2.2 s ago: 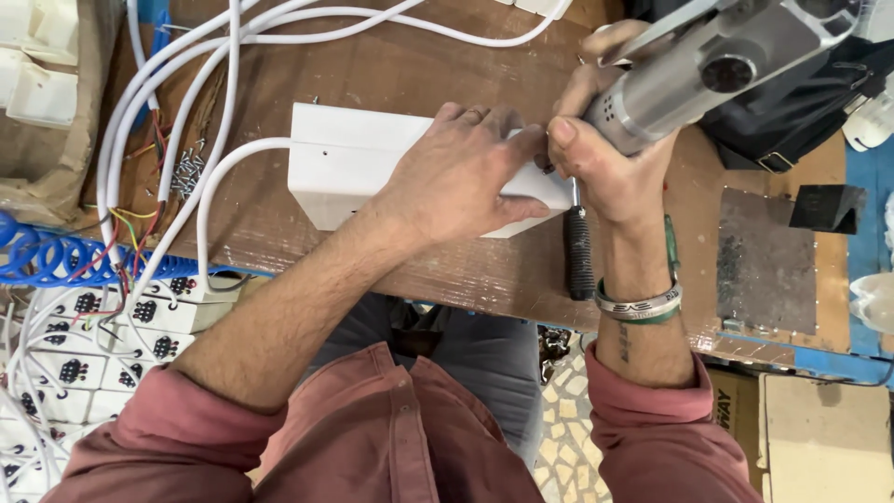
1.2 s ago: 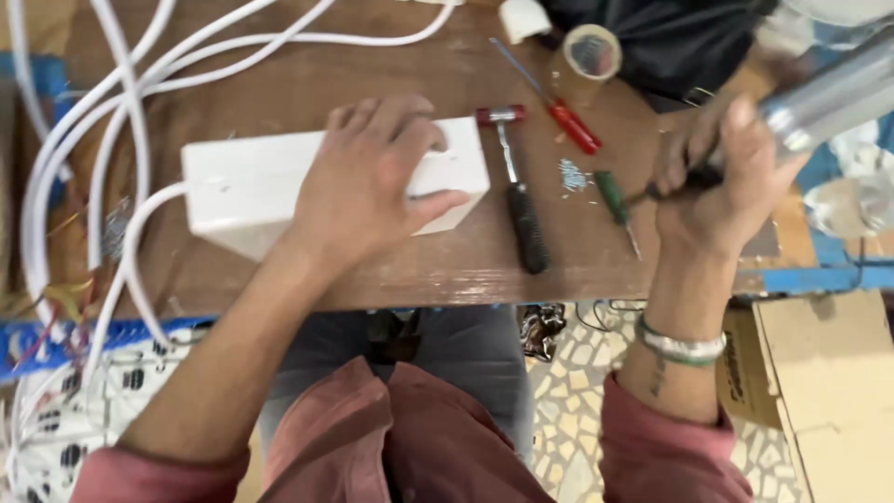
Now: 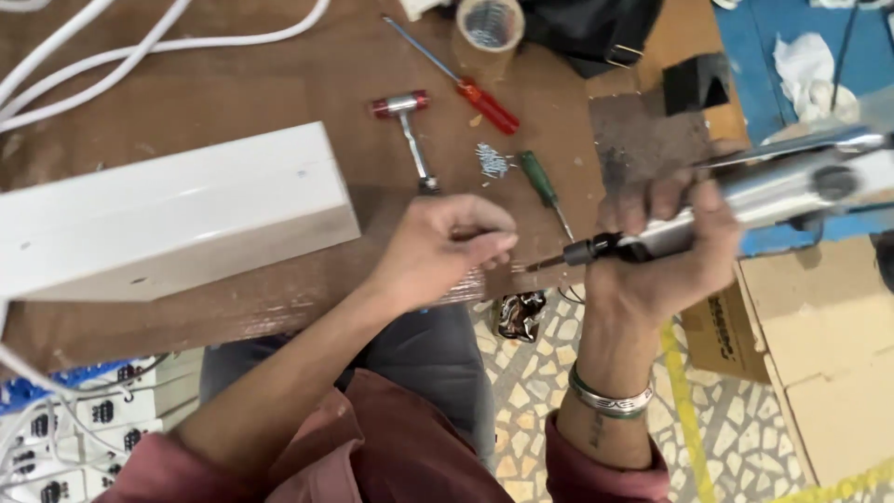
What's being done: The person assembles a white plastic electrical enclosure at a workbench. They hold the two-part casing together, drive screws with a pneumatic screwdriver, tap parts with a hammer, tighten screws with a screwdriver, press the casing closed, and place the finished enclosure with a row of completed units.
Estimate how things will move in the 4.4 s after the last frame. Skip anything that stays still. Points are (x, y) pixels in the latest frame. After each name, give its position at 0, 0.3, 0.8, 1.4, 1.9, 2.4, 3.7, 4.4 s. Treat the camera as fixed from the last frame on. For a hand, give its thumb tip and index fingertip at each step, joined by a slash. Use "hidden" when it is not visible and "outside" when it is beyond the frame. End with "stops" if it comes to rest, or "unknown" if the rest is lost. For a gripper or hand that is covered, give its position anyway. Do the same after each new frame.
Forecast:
silver pneumatic screwdriver: (761, 198) (591, 191) (279, 258) (181, 300) (194, 275) (233, 209) outside outside
small metal screw: hidden (399, 266) (230, 310) (204, 312) (185, 311) (160, 302) (37, 280) (17, 287)
left hand: (508, 243)/(515, 225) (388, 284)/(390, 261) (224, 326)/(221, 301) (199, 330)/(195, 306) (188, 332)/(163, 298) (168, 333)/(93, 259) (52, 287)/outside (30, 301)/outside
right hand: (723, 187)/(713, 162) (622, 163)/(608, 123) (285, 227)/(268, 221) (153, 279)/(191, 286) (157, 248)/(207, 251) (222, 150)/(227, 190) outside outside

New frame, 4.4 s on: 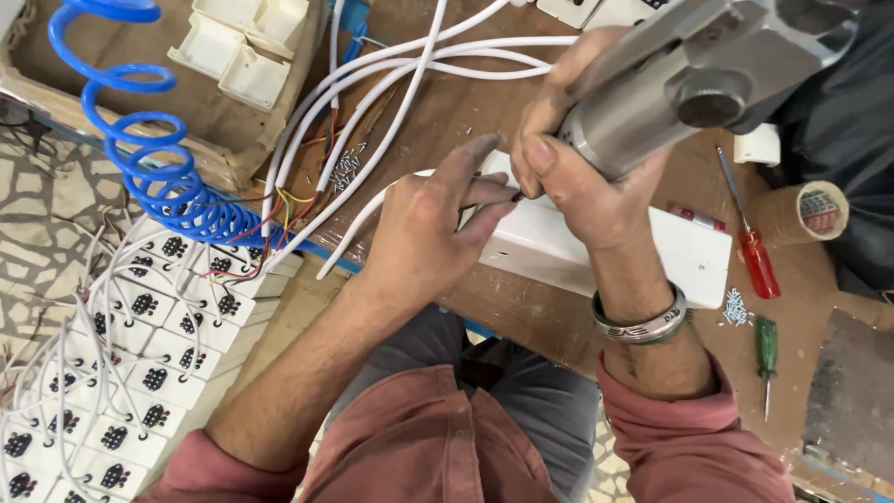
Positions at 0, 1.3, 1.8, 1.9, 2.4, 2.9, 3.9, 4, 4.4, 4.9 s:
white plastic enclosure: (601, 232) (601, 232) (601, 232) (601, 232) (601, 232) (601, 232) (601, 232) (601, 232) (597, 247) (583, 237)
silver pneumatic screwdriver: (670, 95) (616, 78) (622, 86) (617, 88) (629, 100) (620, 107) outside outside (822, 389) (818, 393)
left hand: (498, 209)/(492, 139) (497, 207)/(497, 141) (501, 208)/(499, 140) (501, 208)/(497, 140) (498, 209)/(495, 141) (497, 208)/(497, 138) (485, 184)/(509, 148) (479, 161)/(491, 126) (532, 169)/(534, 174) (525, 158)/(516, 162)
right hand: (527, 144)/(564, 78) (497, 150)/(524, 45) (499, 151)/(527, 50) (499, 151)/(528, 50) (501, 158)/(543, 65) (497, 162)/(534, 82) (840, 309)/outside (857, 363)/outside (782, 405)/(844, 409) (731, 350)/(735, 338)

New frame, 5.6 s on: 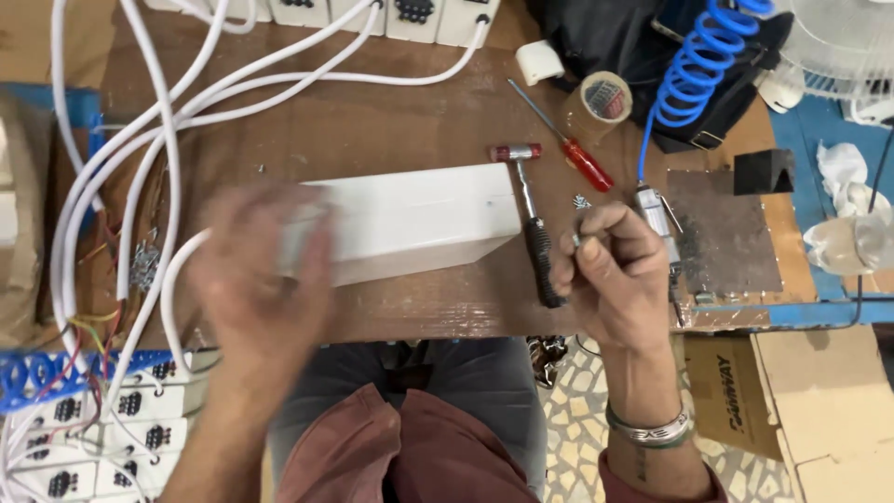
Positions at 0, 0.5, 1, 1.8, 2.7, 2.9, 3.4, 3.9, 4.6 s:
white plastic enclosure: (394, 221) (368, 234) (368, 234) (368, 234) (368, 234) (368, 234) (368, 234) (368, 234) (326, 252)
small metal screw: (577, 240) (428, 288) (398, 307) (402, 308) (415, 308) (397, 331) hidden hidden hidden
left hand: (333, 221)/(320, 199) (402, 312)/(397, 298) (373, 335)/(372, 317) (374, 335)/(375, 314) (386, 344)/(380, 329) (375, 356)/(370, 337) (168, 274)/(167, 245) (139, 259)/(151, 257) (175, 272)/(189, 217)
right hand: (584, 245)/(587, 235) (455, 293)/(485, 255) (429, 318)/(477, 266) (430, 316)/(490, 278) (459, 321)/(495, 275) (434, 328)/(457, 299) (608, 215)/(628, 205) (619, 229)/(616, 215) (391, 215)/(382, 197)

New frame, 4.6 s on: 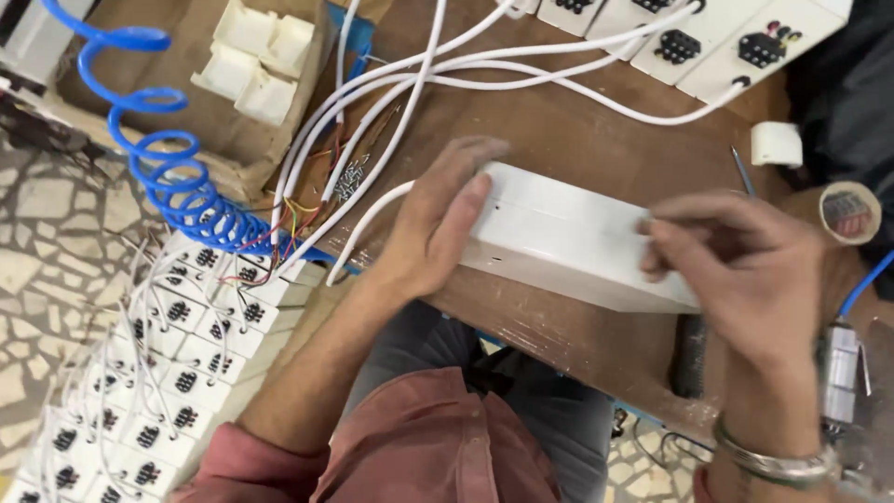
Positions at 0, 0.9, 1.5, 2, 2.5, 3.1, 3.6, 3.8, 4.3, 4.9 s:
white plastic enclosure: (587, 238) (586, 218) (575, 218) (577, 219) (583, 222) stops
small metal screw: (644, 226) (516, 190) (500, 194) stops
left hand: (484, 190)/(505, 150) (501, 254)/(483, 125) (498, 250)/(482, 124) (502, 248)/(490, 130) (511, 244)/(503, 144) stops
right hand: (656, 235)/(661, 217) (528, 205)/(519, 184) (520, 204)/(507, 190) (518, 206)/(504, 193) (514, 203)/(499, 186) (509, 206)/(492, 162) (511, 209)/(505, 164) (514, 203)/(510, 169) (510, 205)/(507, 167) (515, 203)/(530, 153)

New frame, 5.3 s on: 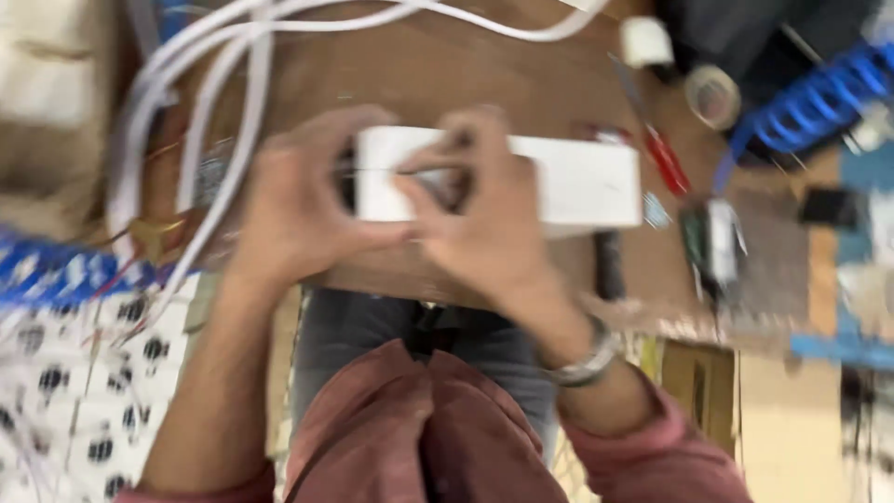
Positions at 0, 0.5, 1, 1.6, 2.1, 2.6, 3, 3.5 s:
white plastic enclosure: (496, 182) (527, 189) (529, 199) (498, 198) (495, 205) (501, 199) (513, 196) (507, 204)
red-handled screwdriver: (651, 133) (651, 133) (651, 133) (651, 133) (651, 133) (651, 133) (650, 138) (761, 93)
small metal screw: (391, 179) (400, 180) (409, 181) (401, 178) hidden hidden hidden hidden
left hand: (418, 225)/(387, 115) (436, 220)/(413, 111) (441, 239)/(405, 119) (421, 228)/(391, 125) (411, 216)/(397, 161) (395, 194)/(389, 176) (397, 192)/(395, 177) (395, 199)/(394, 187)
right hand: (402, 185)/(447, 132) (439, 185)/(455, 133) (431, 190)/(440, 130) (413, 194)/(459, 155) (576, 230)/(606, 219) (657, 188)/(674, 186) (657, 179)/(672, 160) (770, 162)/(773, 98)

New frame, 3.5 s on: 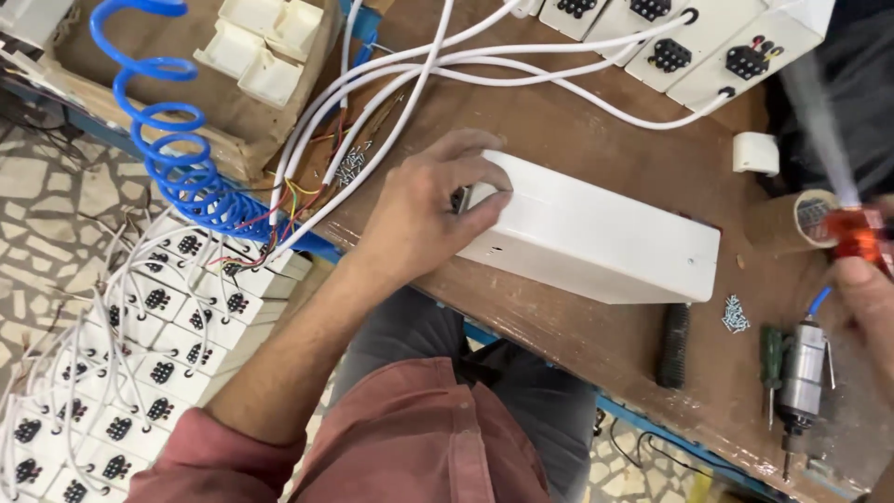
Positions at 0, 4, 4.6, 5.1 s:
white plastic enclosure: (590, 229) (553, 201) (554, 203) (547, 195)
red-handled screwdriver: (847, 203) (741, 146) (692, 97) (738, 115)
right hand: (850, 266)/(861, 212) (791, 173)/(760, 118) (703, 125)/(720, 81) (751, 70)/(776, 30)

